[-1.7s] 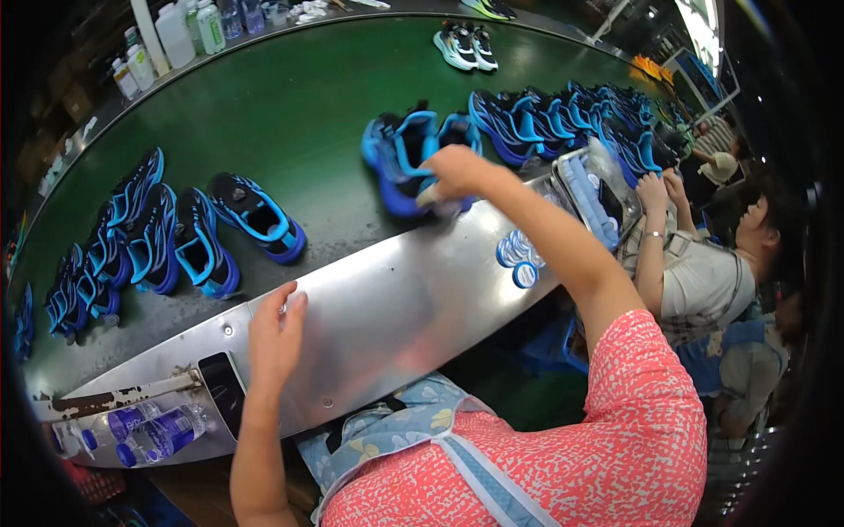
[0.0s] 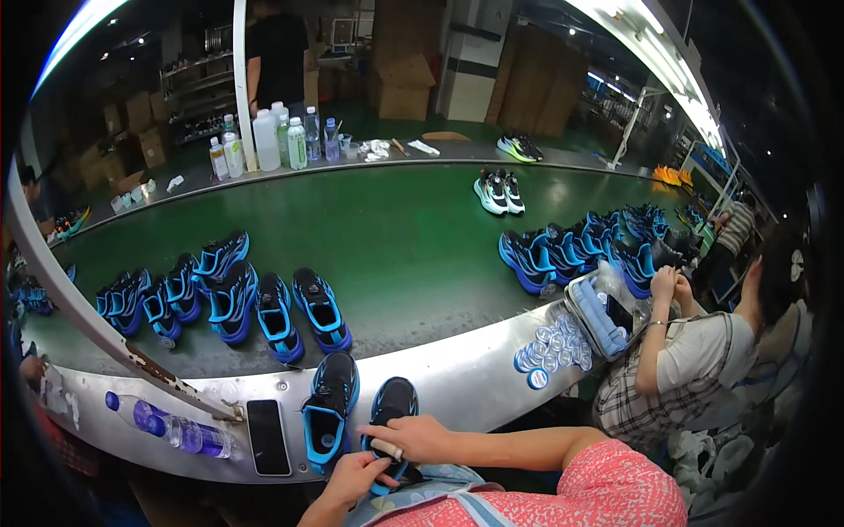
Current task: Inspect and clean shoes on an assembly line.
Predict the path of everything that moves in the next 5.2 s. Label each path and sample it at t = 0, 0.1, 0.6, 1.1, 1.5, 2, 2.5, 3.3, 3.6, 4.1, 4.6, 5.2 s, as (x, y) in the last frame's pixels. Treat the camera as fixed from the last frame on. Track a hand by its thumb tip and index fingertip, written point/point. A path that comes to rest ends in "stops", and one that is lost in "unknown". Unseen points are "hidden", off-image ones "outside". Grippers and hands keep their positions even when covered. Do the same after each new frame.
black and blue sneaker: (393, 428) (391, 431) (387, 434) (386, 432) (371, 437) (369, 432) (374, 454) stops
left hand: (387, 461)/(392, 468) (389, 459)/(395, 466) (391, 460)/(396, 466) (388, 458)/(391, 466) (382, 463)/(391, 472) (372, 459)/(389, 468) (310, 422)/(307, 414) (343, 425)/(351, 434) (347, 429)/(351, 438) (344, 428)/(352, 435) (344, 429)/(349, 441) (347, 433)/(351, 443)
right hand: (387, 452)/(356, 426) (385, 448)/(354, 423) (386, 453)/(357, 429) (386, 450)/(361, 422) (396, 414)/(384, 401) (380, 463)/(366, 435) (339, 421)/(311, 407) (342, 415)/(315, 403) (338, 421)/(315, 405) (332, 413)/(307, 392) (335, 418)/(302, 395) (336, 414)/(294, 396)

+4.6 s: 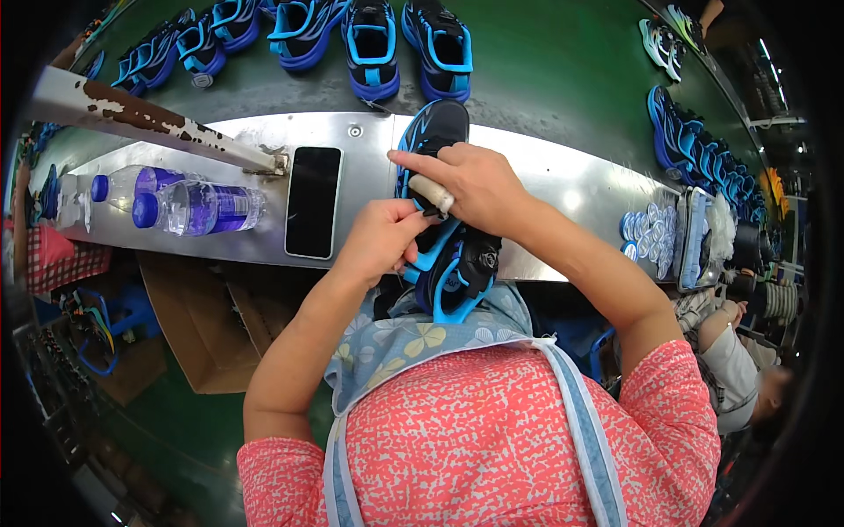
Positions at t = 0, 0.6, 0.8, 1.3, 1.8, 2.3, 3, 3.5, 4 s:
black and blue sneaker: (430, 178) (432, 176) (431, 175) (430, 173) (427, 173) (426, 174) (489, 38) (444, 11) (443, 10)
black and blue sneaker: (466, 267) (466, 267) (466, 267) (466, 267) (466, 267) (466, 267) (529, 71) (485, 49) (482, 50)
left hand: (434, 214)/(434, 234) (435, 221)/(434, 236) (428, 216)/(432, 230) (428, 214)/(438, 224) (424, 215)/(438, 220) (442, 247)/(426, 217) (492, 69)/(495, 44) (444, 45)/(446, 27) (442, 45)/(445, 28)
right hand: (428, 195)/(394, 151) (431, 190)/(385, 149) (450, 200)/(415, 166) (437, 200)/(438, 170) (431, 194)/(436, 168) (448, 188)/(447, 157) (669, 149)/(668, 139) (667, 178)/(680, 162) (674, 184)/(682, 179)

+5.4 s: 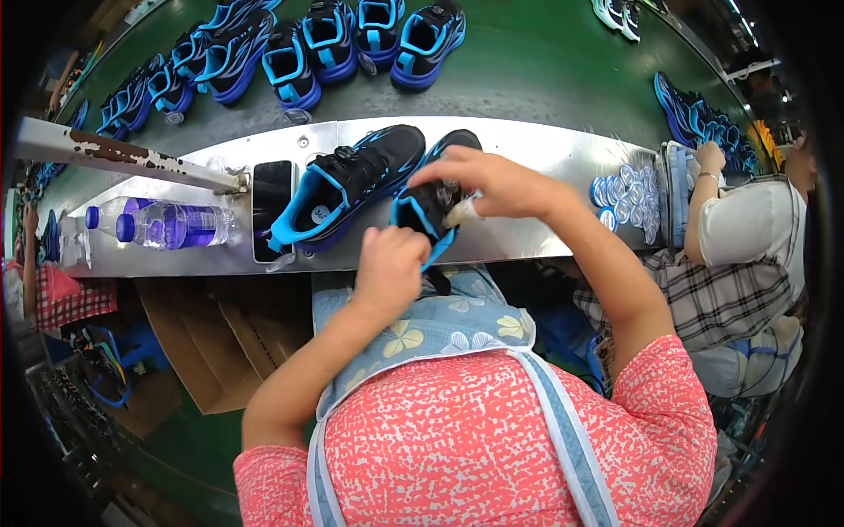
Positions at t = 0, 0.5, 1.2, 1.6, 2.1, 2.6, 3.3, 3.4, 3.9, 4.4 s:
black and blue sneaker: (435, 195) (436, 208) (434, 211) (438, 208) (437, 207) (440, 209) (442, 207) stops
left hand: (409, 257)/(424, 259) (423, 246)/(421, 260) (428, 253)/(429, 265) (433, 251)/(436, 260) (433, 249)/(436, 259) (438, 240)/(441, 259) (433, 227)/(445, 250) (431, 229)/(442, 251) (434, 228)/(446, 255) (441, 231)/(458, 250)
right hand: (453, 213)/(415, 181) (444, 241)/(409, 192) (428, 232)/(399, 187) (427, 234)/(398, 188) (432, 224)/(402, 178) (462, 218)/(450, 181) (431, 222)/(428, 194) (431, 219)/(428, 207) (448, 230)/(439, 202) (452, 234)/(442, 205)

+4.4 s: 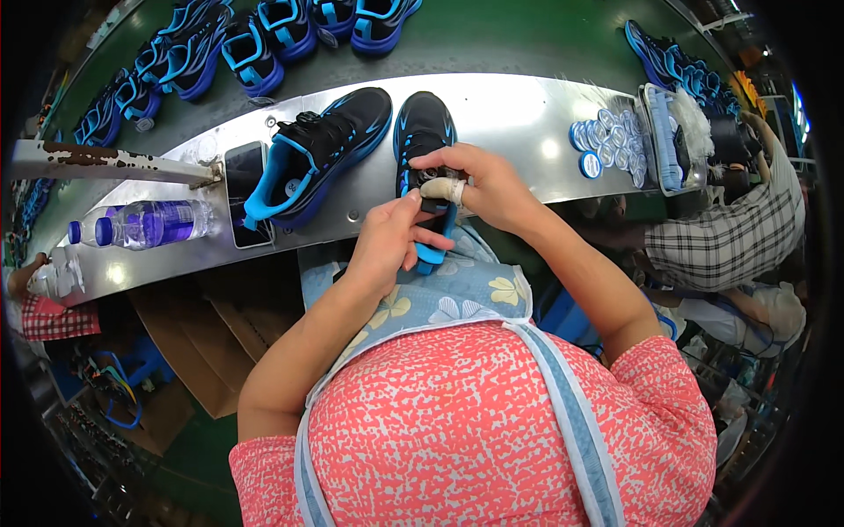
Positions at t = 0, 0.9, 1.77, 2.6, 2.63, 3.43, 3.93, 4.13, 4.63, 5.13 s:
black and blue sneaker: (318, 154) (377, 173) (382, 169) (369, 171) (368, 169) (370, 169) (369, 168) (382, 171) (372, 172) (413, 133)
black and blue sneaker: (426, 171) (509, 126) (509, 126) (509, 126) (509, 126) (509, 126) (509, 126) (509, 126) (504, 130) (473, 136)
left hand: (418, 193)/(440, 213) (325, 187)/(327, 187) (366, 217)/(372, 226) (374, 213)/(386, 222) (375, 212)/(387, 221) (380, 210)/(391, 220) (373, 203)/(392, 216) (375, 202)/(392, 214) (378, 234)/(377, 215) (467, 211)/(468, 185)
right hand: (432, 196)/(418, 167) (402, 187)/(370, 133) (372, 201)/(331, 163) (371, 197)/(326, 163) (373, 197)/(329, 163) (384, 197)/(354, 165) (375, 202)/(368, 181) (384, 199)/(379, 180) (503, 113)/(493, 85) (517, 153)/(504, 141)

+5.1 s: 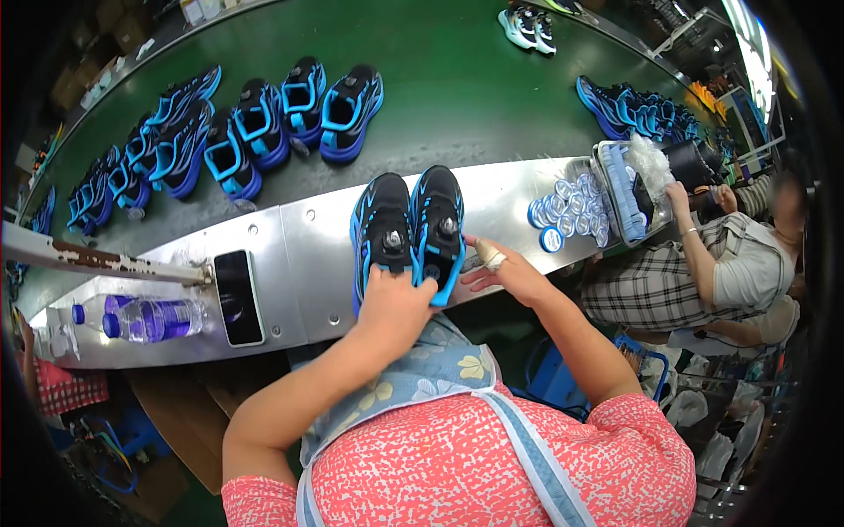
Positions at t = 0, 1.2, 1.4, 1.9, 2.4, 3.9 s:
black and blue sneaker: (382, 240) (415, 95) stops
black and blue sneaker: (438, 232) hidden hidden hidden hidden (419, 124)
black and blue sneaker: (600, 105) (600, 105) (600, 105) (600, 105) (558, 90) (370, 223)
black and blue sneaker: hidden hidden hidden (630, 114) (593, 108) (435, 265)
left hand: (437, 304)/(435, 282) (457, 208)/(452, 170) (444, 203)/(437, 167) (442, 219)/(435, 182) (439, 214)/(430, 181) (434, 301)/(435, 314)
right hand: (478, 245)/(466, 231) (633, 137)/(631, 136) (607, 127)/(609, 126) (619, 135)/(625, 122) (569, 115)/(576, 113) (444, 287)/(411, 251)

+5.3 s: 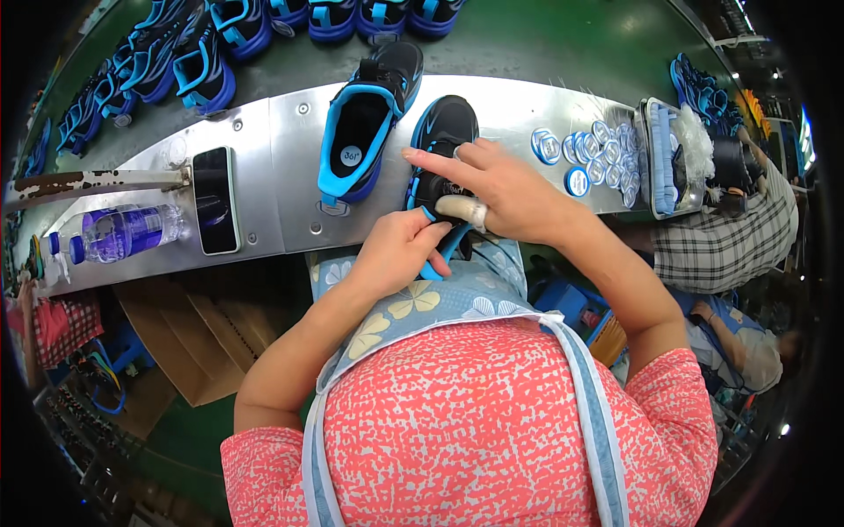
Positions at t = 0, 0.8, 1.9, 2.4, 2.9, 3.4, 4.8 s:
black and blue sneaker: (368, 121) (368, 121) (368, 121) (368, 121) (365, 187) (395, 180) (383, 174)
black and blue sneaker: (442, 178) (444, 173) (455, 172) (452, 177) (484, 136) (501, 129) (501, 129)
left hand: (445, 228)/(445, 245) (451, 227)/(450, 245) (450, 211)/(457, 236) (436, 215)/(443, 225) (332, 199)/(339, 174) (379, 199)/(382, 218) (409, 210)/(414, 228)
right hand: (452, 201)/(410, 156) (446, 208)/(409, 167) (447, 201)/(436, 174) (477, 221)/(477, 149) (505, 171)/(473, 114) (426, 203)/(374, 178) (393, 192)/(350, 170)

